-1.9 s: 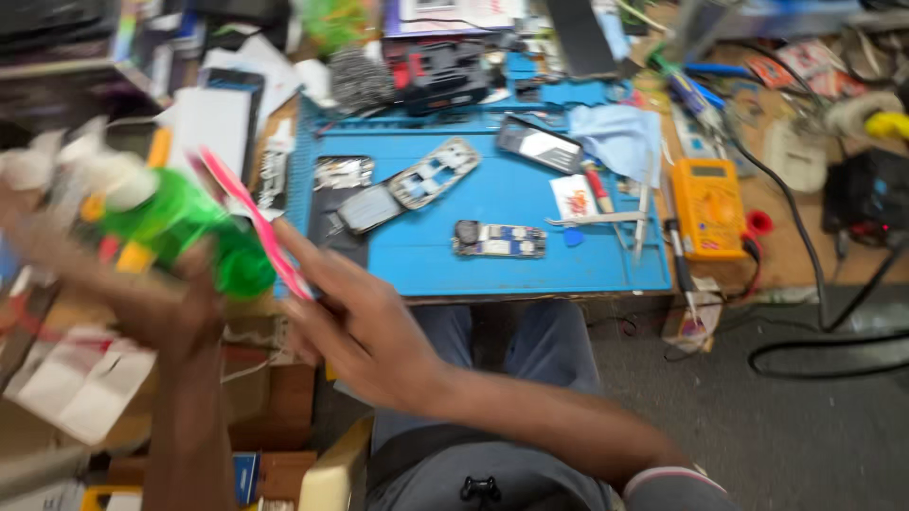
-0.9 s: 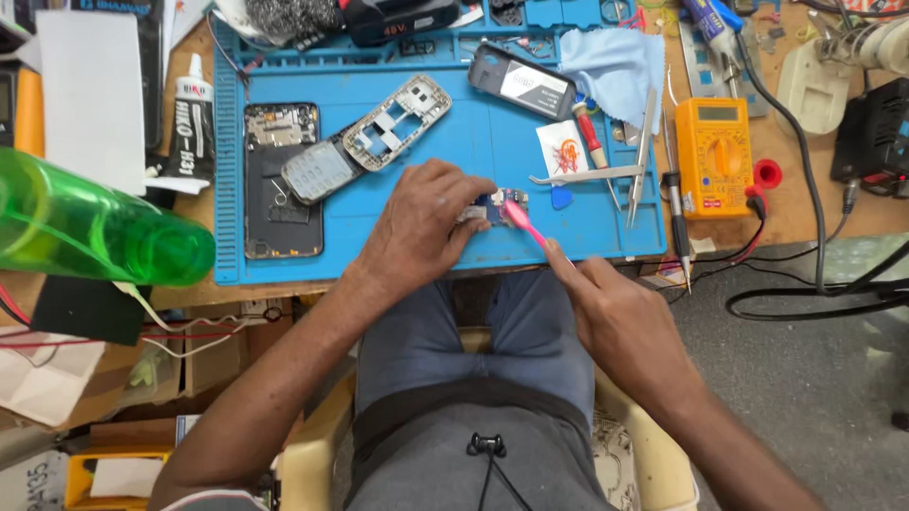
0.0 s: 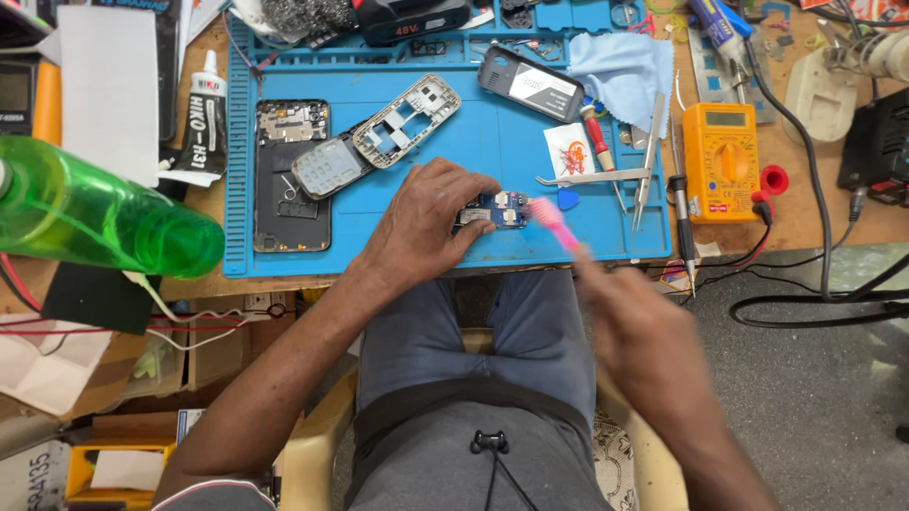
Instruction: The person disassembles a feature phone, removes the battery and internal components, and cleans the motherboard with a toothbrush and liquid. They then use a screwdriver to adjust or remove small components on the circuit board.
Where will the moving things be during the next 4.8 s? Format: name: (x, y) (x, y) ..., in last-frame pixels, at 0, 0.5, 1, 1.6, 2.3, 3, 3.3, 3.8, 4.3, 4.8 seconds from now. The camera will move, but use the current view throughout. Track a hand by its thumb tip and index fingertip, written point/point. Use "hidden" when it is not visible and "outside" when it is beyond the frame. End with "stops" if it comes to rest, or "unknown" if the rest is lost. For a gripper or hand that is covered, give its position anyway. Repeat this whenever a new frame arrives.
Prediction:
pink toothbrush: (571, 244) (557, 225) (554, 238) (594, 237) (545, 238) (563, 246) (548, 247) (647, 94) (676, 105) (646, 109)
left hand: (489, 231)/(494, 193) (493, 229)/(498, 192) (492, 233)/(498, 195) (489, 231)/(492, 195) (488, 230)/(492, 192) (488, 229)/(491, 193) (490, 229)/(494, 193) (483, 234)/(490, 190) (458, 246)/(447, 211) (397, 310)/(393, 293)
right hand: (589, 305)/(572, 253) (576, 283)/(564, 236) (572, 290)/(555, 238) (599, 294)/(586, 243) (598, 282)/(562, 242) (605, 291)/(577, 243) (610, 288)/(584, 243) (663, 142)/(673, 99) (686, 170)/(690, 134) (734, 55)/(740, 39)

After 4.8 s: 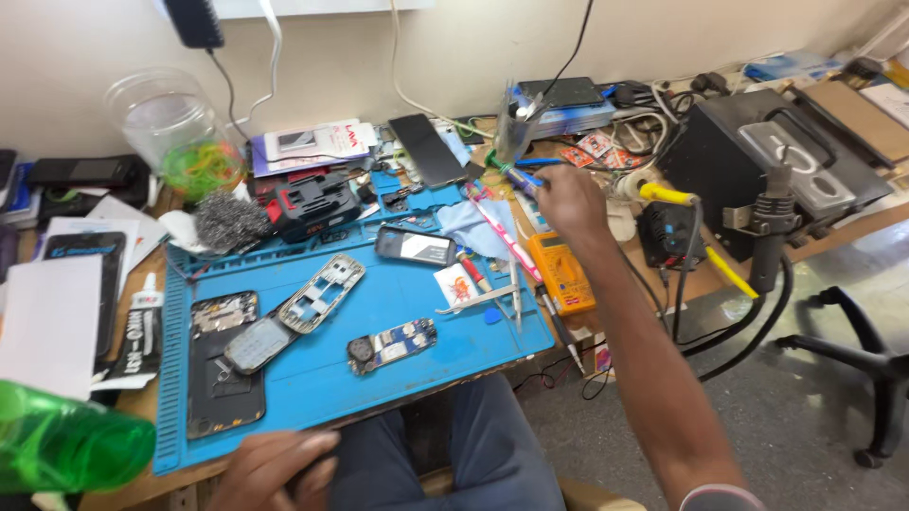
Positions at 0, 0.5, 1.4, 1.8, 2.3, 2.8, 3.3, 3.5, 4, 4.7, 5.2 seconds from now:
blue phone circuit board: (392, 346) (392, 346) (401, 340) (404, 340) (405, 339) (403, 338) (402, 340) (404, 337) (408, 333) (408, 344) (405, 340)
flux syringe with green plunger: (520, 179) (501, 162) (467, 301) (470, 304) (476, 306) (480, 306) (487, 309) (544, 257) (493, 165) (492, 182) (492, 194)
yellow-handled soldering iron: (727, 270) (727, 270) (727, 270) (727, 270) (727, 270) (727, 270) (727, 270) (727, 270) (727, 270) (741, 266) (581, 407)
left hand: (336, 455)/(327, 439) (375, 421)/(362, 400) (396, 360)/(394, 340) (398, 360)/(395, 344) (399, 362)/(397, 345) (398, 361)/(395, 343) (396, 356)/(395, 337) (395, 355)/(394, 329) (403, 361)/(395, 326) (406, 367)/(395, 331) (400, 360)/(396, 330)
right hand: (544, 188)/(544, 178) (522, 181)/(535, 171) (489, 303)/(551, 272) (487, 309)/(543, 281) (487, 310)/(542, 284) (484, 310)/(538, 283) (485, 301)/(542, 274) (535, 250)/(595, 211) (483, 213)/(514, 201) (731, 251)/(745, 247) (608, 398)/(615, 388)

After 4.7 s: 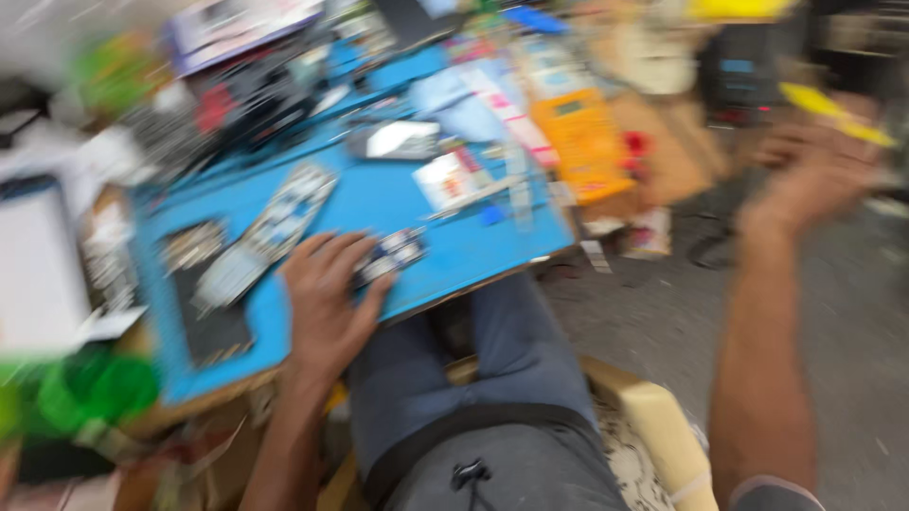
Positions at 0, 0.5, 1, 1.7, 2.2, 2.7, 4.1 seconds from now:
flux syringe with green plunger: (481, 31) (484, 51) stops
yellow-handled soldering iron: (831, 114) (579, 318) (515, 264) (479, 278) stops
right hand: (819, 92)/(841, 83) (622, 304)/(631, 291) (529, 265)/(529, 252) (488, 274)/(487, 263) stops

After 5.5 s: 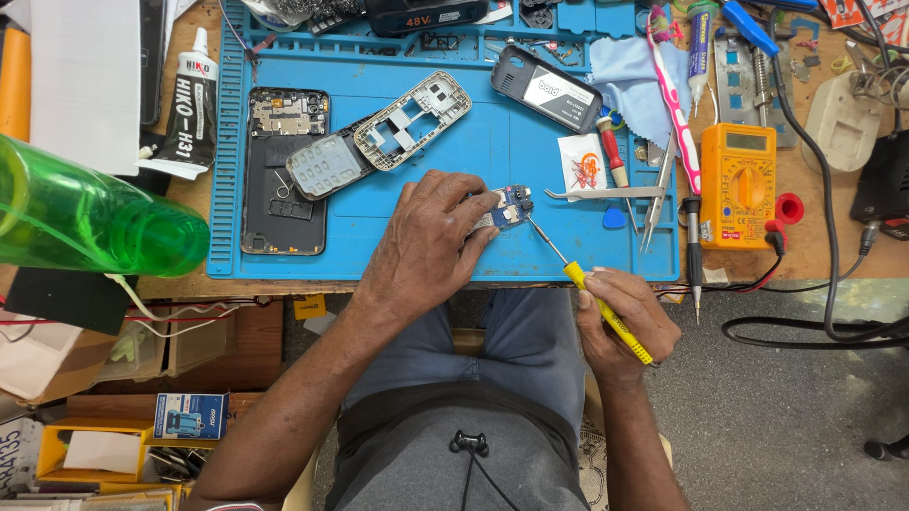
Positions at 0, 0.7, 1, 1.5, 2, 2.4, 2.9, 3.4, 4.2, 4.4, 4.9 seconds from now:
yellow-handled soldering iron: (592, 291) (585, 295) (587, 295) (586, 293) (590, 293) (588, 291) (594, 294) (589, 293) (594, 294) (596, 294) (610, 307)
right hand: (583, 286)/(593, 280) (578, 289)/(586, 284) (579, 290)/(587, 283) (576, 288)/(587, 282) (581, 288)/(590, 281) (578, 287)/(589, 281) (584, 289)/(592, 282) (583, 288)/(590, 283) (586, 289)/(593, 282) (587, 287)/(596, 281) (604, 290)/(608, 288)

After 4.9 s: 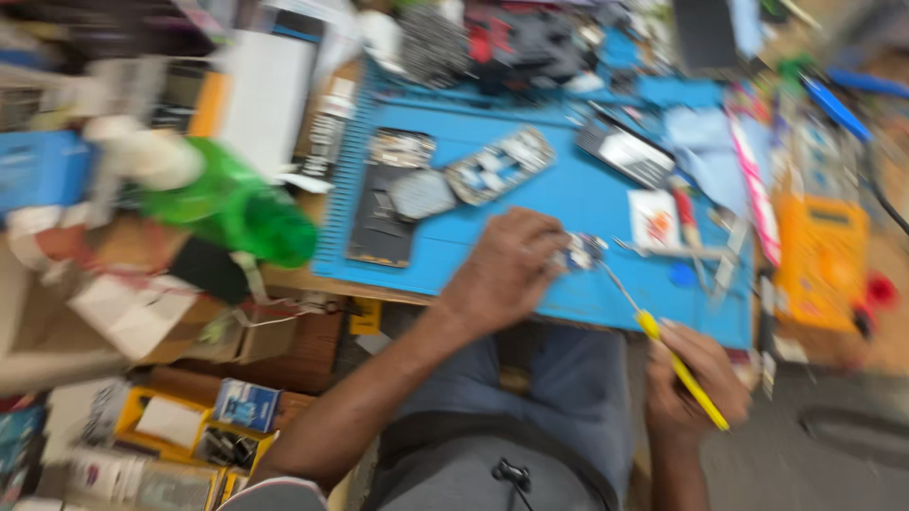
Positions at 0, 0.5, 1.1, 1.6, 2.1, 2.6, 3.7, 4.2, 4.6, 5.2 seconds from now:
blue phone circuit board: (579, 253) (554, 244) stops
yellow-handled soldering iron: (665, 349) (671, 343) (720, 384) (750, 412) (748, 417) (742, 418) (619, 348) (616, 349) (633, 338) (708, 336)
light blue cloth: (706, 149) (706, 149) (753, 166) (741, 183) (747, 184) hidden (727, 122) stops
shiny flat metal strip: hidden hidden hidden hidden hidden hidden (507, 306) (507, 307) (507, 301) (590, 184)
left hand: (560, 268)/(567, 239) (440, 129)/(451, 96) (748, 167)/(765, 169) (784, 166)/(799, 174) (785, 151)/(790, 166) (757, 184)/(760, 190) (497, 298)/(503, 291) (498, 297)/(503, 290) (501, 294)/(508, 289) (574, 185)/(586, 165)
right hand: (660, 333)/(664, 330) (669, 340)/(680, 327) (694, 382)/(713, 363) (725, 423)/(738, 408) (722, 421)/(735, 407) (715, 421)/(727, 406) (605, 337)/(609, 326) (602, 340)/(607, 330) (632, 340)/(638, 330) (701, 334)/(705, 328)

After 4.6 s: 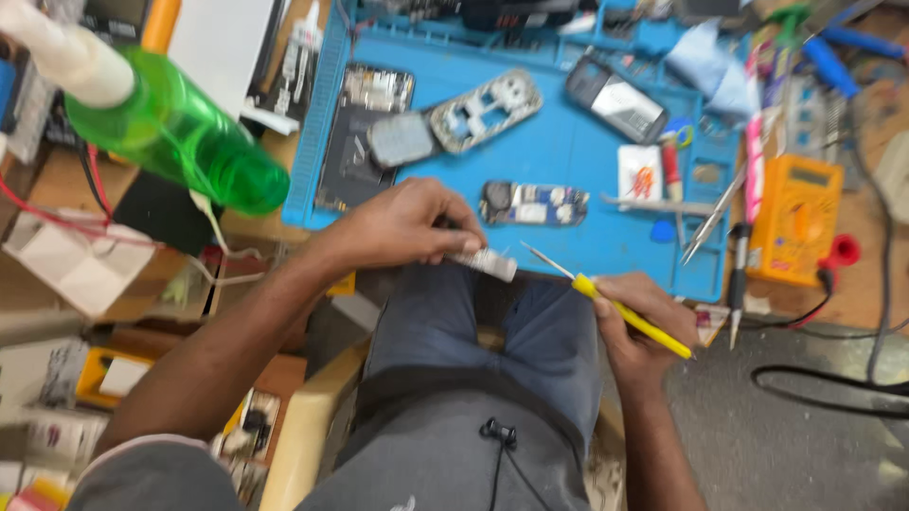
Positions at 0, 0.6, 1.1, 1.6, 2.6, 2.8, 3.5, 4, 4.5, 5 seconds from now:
blue phone circuit board: (534, 203) (534, 203) (545, 218) (547, 218) stops
yellow-handled soldering iron: (608, 301) (680, 299) (642, 307) (637, 304) (628, 304) stops
shiny flat metal strip: (484, 261) (571, 145) (543, 143) stops
left hand: (478, 255)/(486, 251) (555, 147)/(567, 126) (546, 239)/(561, 198) (546, 239)/(560, 199) (546, 239)/(555, 205) stops
right hand: (607, 303)/(614, 292) (674, 298)/(677, 291) (633, 297)/(641, 290) (627, 295)/(637, 288) (616, 298)/(626, 289) stops

